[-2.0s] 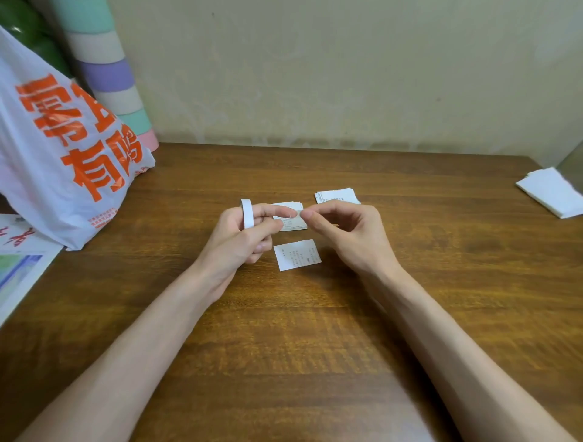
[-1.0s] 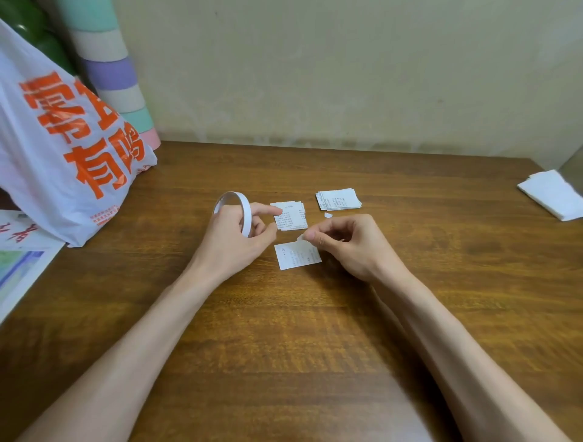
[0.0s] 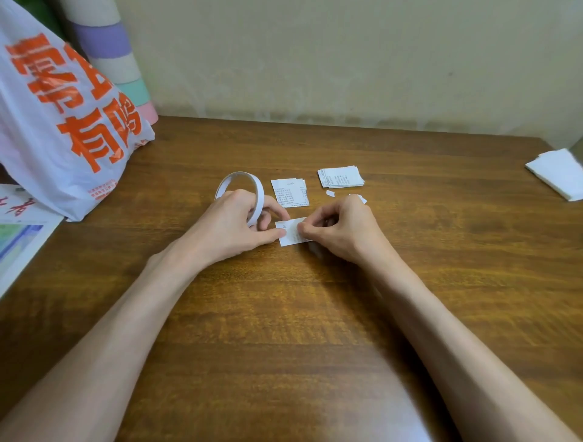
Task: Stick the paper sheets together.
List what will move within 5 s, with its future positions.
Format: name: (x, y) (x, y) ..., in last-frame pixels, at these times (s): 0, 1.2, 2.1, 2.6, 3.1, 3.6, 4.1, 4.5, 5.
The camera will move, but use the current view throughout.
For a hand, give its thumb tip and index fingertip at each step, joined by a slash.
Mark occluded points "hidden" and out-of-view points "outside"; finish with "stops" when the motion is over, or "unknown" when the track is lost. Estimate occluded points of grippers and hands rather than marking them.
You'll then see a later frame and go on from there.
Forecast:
white tape roll: (240, 196) (242, 197) (247, 200) (246, 202) (247, 202) (246, 203) (241, 200) (244, 200) (218, 180)
left hand: (285, 230)/(287, 218) (289, 231)/(289, 223) (291, 231)/(298, 225) (290, 230)/(297, 228) (289, 229)/(298, 228) (289, 229)/(297, 227) (288, 227)/(292, 219) (287, 229)/(294, 214) (264, 188)/(267, 179)
right hand: (303, 227)/(307, 237) (302, 222)/(307, 234) (300, 220)/(306, 231) (301, 219)/(305, 226) (314, 207)/(315, 226) (298, 219)/(307, 216) (304, 213)/(311, 209) (307, 193)/(308, 191) (293, 197)/(294, 189)

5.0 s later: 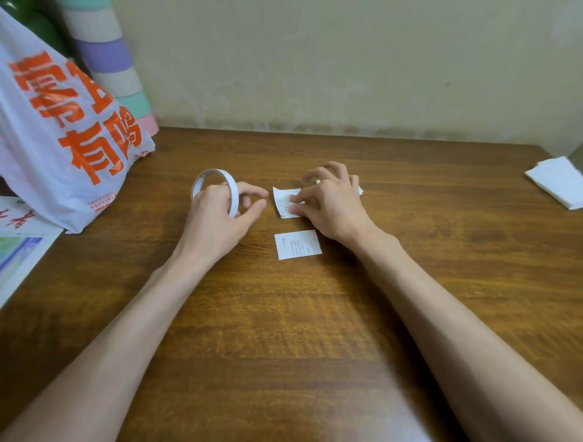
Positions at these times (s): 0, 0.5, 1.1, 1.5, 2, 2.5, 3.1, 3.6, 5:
white tape roll: (216, 191) (224, 194) (227, 195) (225, 197) (229, 201) (242, 211) (242, 211) (241, 211) (242, 198)
small printed paper sheet: (298, 244) (298, 244) (298, 244) (298, 244) (298, 244) (298, 244) (298, 244) (294, 241) (286, 193)
small printed paper sheet: (289, 202) (282, 214) (307, 221) (297, 239) (297, 241) (298, 243) (300, 244) (298, 245) (289, 206)
small printed paper sheet: hidden (263, 197) (289, 198) stops
left hand: (262, 199)/(265, 190) (270, 200)/(266, 185) (274, 196)/(277, 197) (272, 214)/(275, 205) (278, 228)/(281, 213) (291, 243)/(291, 236) (290, 243)/(290, 234) (289, 243)/(287, 229) (287, 200)/(289, 198)
right hand: (291, 207)/(293, 199) (288, 212)/(284, 200) (316, 204)/(322, 205) (306, 219)/(313, 218) (304, 223)/(312, 221) (304, 225)/(311, 222) (305, 234)/(309, 215) (298, 251)/(303, 233) (298, 210)/(306, 215)

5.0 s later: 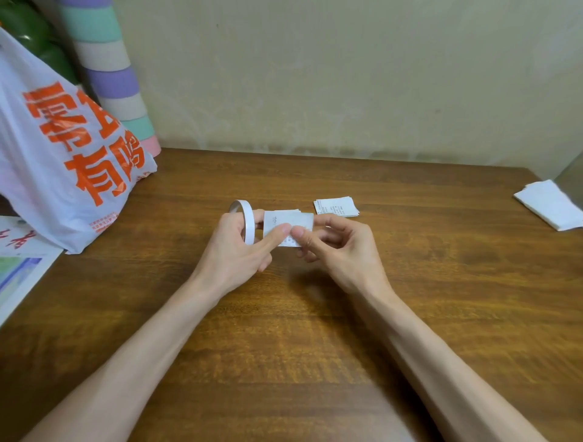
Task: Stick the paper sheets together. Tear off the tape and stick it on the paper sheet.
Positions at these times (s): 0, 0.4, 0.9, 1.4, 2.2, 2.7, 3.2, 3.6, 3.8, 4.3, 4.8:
small printed paper sheet: (288, 229) (295, 232) (289, 234) (293, 228) (292, 228) (287, 226) (287, 228) (287, 229) (284, 227) (285, 225) (331, 196)
small printed paper sheet: (288, 229) (295, 232) (288, 235) (293, 229) (294, 229) (288, 226) (289, 228) (289, 229) (286, 226) (286, 225) (331, 196)
left hand: (285, 223)/(287, 221) (285, 222)/(282, 239) (290, 224)/(287, 226) (287, 224)/(290, 220) (286, 222)/(288, 224) (286, 221)/(287, 222) (286, 222)/(290, 216) (285, 222)/(289, 222) (286, 223)/(288, 215) (284, 220)/(288, 212) (270, 211)/(287, 234)
right hand: (296, 232)/(304, 237) (297, 231)/(296, 233) (301, 227)/(296, 235) (299, 227)/(300, 232) (302, 224)/(308, 235) (299, 228)/(304, 234) (298, 228)/(302, 231) (299, 228)/(303, 236) (298, 229)/(300, 232) (298, 229)/(303, 237) (345, 192)/(349, 188)

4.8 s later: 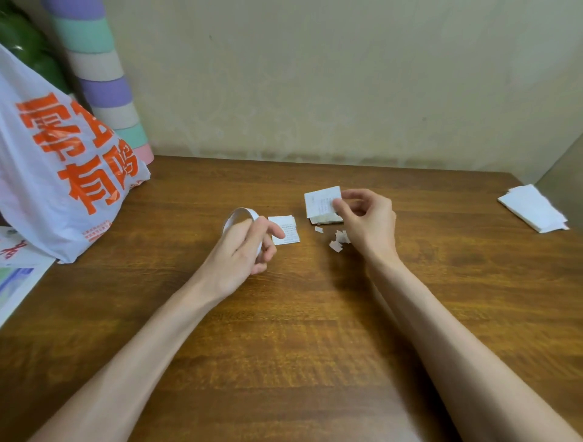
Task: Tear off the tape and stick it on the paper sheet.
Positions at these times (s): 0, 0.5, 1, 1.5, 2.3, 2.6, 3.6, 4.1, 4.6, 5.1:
white tape roll: (242, 221) (258, 227) (264, 254) (254, 297) (243, 302) stops
small printed paper sheet: hidden hidden hidden hidden outside outside (311, 337) (298, 238) stops
left hand: (264, 218)/(281, 240) (284, 235)/(298, 240) (291, 270)/(281, 281) (263, 323)/(268, 301) outside outside (289, 324)/(291, 312) (291, 231)/(291, 232) (293, 226)/(294, 222) (292, 231)/(298, 230)
right hand: (337, 198)/(340, 194) (333, 204)/(332, 202) (306, 260)/(301, 258) (308, 330)/(301, 328) outside outside (327, 310)/(335, 311) (301, 236)/(303, 243) (304, 229)/(300, 231) (306, 229)/(305, 235)

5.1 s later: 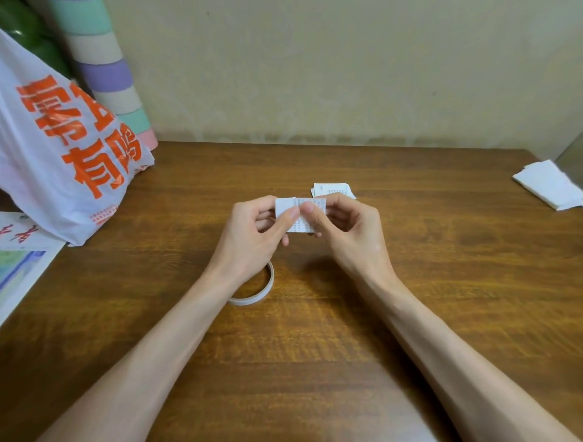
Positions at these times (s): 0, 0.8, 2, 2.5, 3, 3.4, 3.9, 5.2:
white tape roll: (250, 282) (250, 282) (250, 282) (250, 282) (250, 282) (250, 282) (250, 282) (291, 202)
small printed paper sheet: (301, 214) (296, 211) (296, 209) (298, 215) (297, 219) (324, 187) stops
left hand: (294, 210)/(300, 209) (289, 207)/(291, 206) (290, 204)/(294, 204) (294, 210)/(300, 205) (290, 207)/(296, 208) (283, 204)/(285, 193) (275, 210)/(280, 201) (280, 217)/(290, 208)
right hand: (308, 208)/(307, 214) (303, 214)/(301, 210) (304, 213)/(302, 216) (307, 209)/(307, 215) (311, 205)/(308, 208) (341, 190)/(335, 195) (345, 190)/(358, 174) (315, 201)/(304, 190)

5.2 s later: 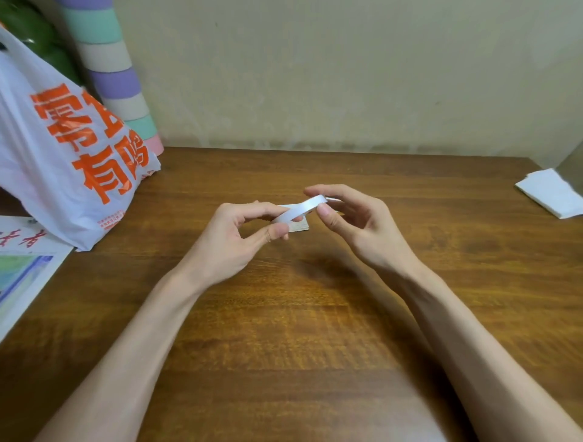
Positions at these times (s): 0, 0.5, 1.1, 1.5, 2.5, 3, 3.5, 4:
white tape roll: (299, 210) (297, 209) (289, 208) (289, 207) (292, 216) (297, 208) (287, 209) (291, 216)
left hand: (288, 225)/(298, 216) (274, 209)/(294, 234) (293, 226)/(307, 219) (292, 225)/(302, 225) (290, 217)/(303, 219) (284, 213)/(300, 222) (299, 225)/(306, 215) (303, 234)/(296, 251)
right hand: (322, 209)/(311, 197) (323, 206)/(317, 200) (306, 208)/(308, 192) (303, 209)/(309, 186) (324, 195)/(309, 206) (323, 201)/(314, 198) (303, 216)/(305, 200) (301, 217)/(305, 201)

